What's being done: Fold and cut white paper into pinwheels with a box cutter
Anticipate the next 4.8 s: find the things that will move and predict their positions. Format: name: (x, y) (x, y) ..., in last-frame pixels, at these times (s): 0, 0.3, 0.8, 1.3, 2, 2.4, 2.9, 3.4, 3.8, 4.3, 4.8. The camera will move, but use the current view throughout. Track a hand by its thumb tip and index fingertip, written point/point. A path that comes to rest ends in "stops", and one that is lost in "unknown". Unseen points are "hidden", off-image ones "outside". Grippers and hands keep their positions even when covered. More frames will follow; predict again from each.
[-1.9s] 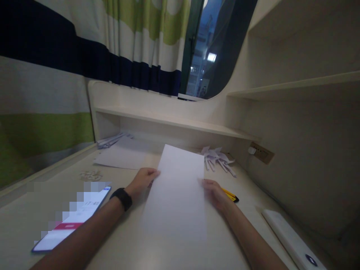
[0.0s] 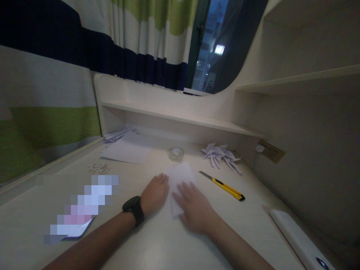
right hand: (180, 217)/(173, 194) (174, 214)/(171, 193) (186, 198)/(182, 185) (184, 204)/(181, 186) (182, 203)/(179, 187) (184, 202)/(180, 187) (187, 192)/(182, 181) (187, 192)/(182, 183) unknown

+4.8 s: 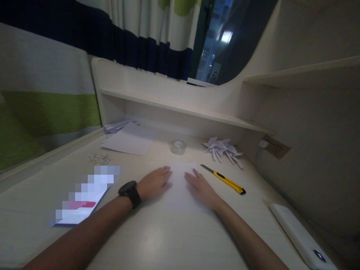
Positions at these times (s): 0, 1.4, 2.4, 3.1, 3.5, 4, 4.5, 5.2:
right hand: (188, 187)/(184, 176) (188, 190)/(186, 175) (185, 195)/(181, 183) (185, 196)/(180, 183) (184, 196)/(180, 183) (180, 176)/(180, 166) (178, 175)/(177, 166) (178, 177)/(176, 167)

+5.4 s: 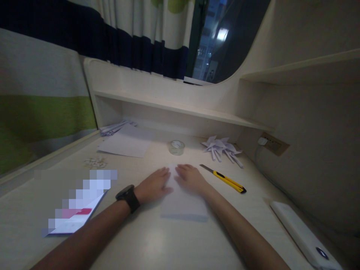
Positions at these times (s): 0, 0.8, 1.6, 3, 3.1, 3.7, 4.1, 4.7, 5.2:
white paper sheet: (184, 191) (185, 191) (184, 193) (175, 191) (175, 191) (175, 190) (175, 190) (178, 191) (177, 192)
left hand: (173, 190)/(171, 174) (170, 175)/(171, 171) (171, 168)/(170, 173) (167, 166)/(168, 161) (168, 166)/(169, 161) (168, 166)/(170, 159) (168, 166)/(170, 159) (168, 167)/(170, 162) (168, 168)/(170, 163)
right hand: (177, 177)/(176, 170) (179, 166)/(181, 167) (177, 164)/(178, 165) (179, 158)/(178, 156) (178, 155)/(178, 155) (178, 156)/(178, 154) (178, 155)/(178, 153) (178, 156)/(177, 156) (177, 157)/(176, 157)

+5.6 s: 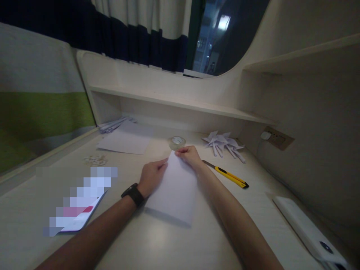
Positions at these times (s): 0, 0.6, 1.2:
left hand: (166, 163)/(169, 159) (165, 166)/(168, 163) (166, 167)/(168, 170)
right hand: (176, 153)/(175, 153) (173, 173)/(178, 163) (172, 174)/(178, 165)

